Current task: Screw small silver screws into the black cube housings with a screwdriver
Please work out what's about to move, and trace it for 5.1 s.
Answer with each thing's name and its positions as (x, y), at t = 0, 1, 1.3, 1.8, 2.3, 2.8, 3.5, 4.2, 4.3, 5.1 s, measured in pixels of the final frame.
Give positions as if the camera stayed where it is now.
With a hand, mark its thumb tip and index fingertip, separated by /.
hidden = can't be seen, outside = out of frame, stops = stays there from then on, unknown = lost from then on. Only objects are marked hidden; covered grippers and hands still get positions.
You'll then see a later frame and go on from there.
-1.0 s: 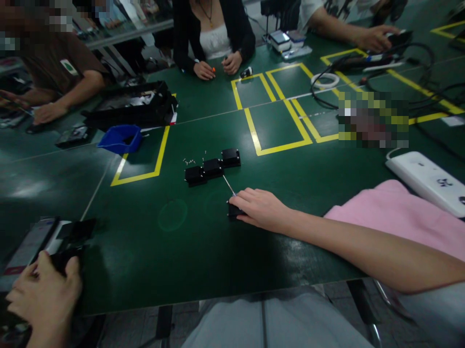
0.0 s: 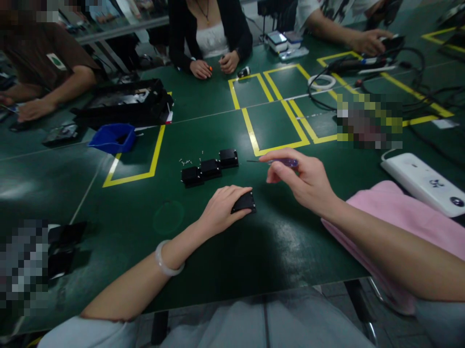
purple-handled screwdriver: (280, 162) (281, 174) (282, 176) (278, 178) stops
black cube housing: (245, 202) (258, 195) (259, 195) (258, 194) stops
left hand: (250, 210)/(252, 190) (265, 202)/(265, 183) stops
right hand: (271, 164)/(261, 163) (269, 172)/(274, 179) (268, 176)/(273, 182) (269, 176)/(270, 178) (268, 172)/(272, 177) (269, 175)/(269, 178) (269, 176)/(267, 179) (270, 174)/(270, 179) (266, 176)/(272, 181) (269, 177)/(268, 181)

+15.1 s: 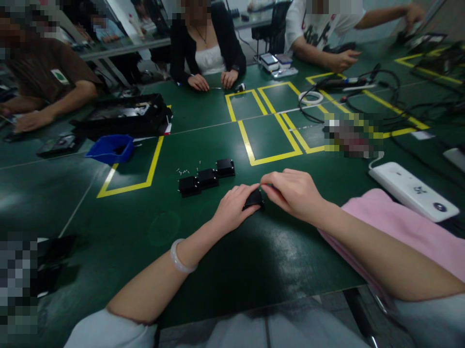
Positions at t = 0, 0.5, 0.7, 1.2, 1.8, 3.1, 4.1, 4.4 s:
purple-handled screwdriver: (271, 186) (272, 184) (272, 185) (269, 185) (261, 183) (274, 182) (271, 183) (270, 182)
right hand: (263, 186)/(262, 188) (264, 185)/(262, 187) (264, 185)/(262, 187) (263, 185)/(258, 187) (251, 182)/(254, 186) (263, 181)/(263, 181) (264, 184)/(260, 185) (268, 183)/(259, 183)

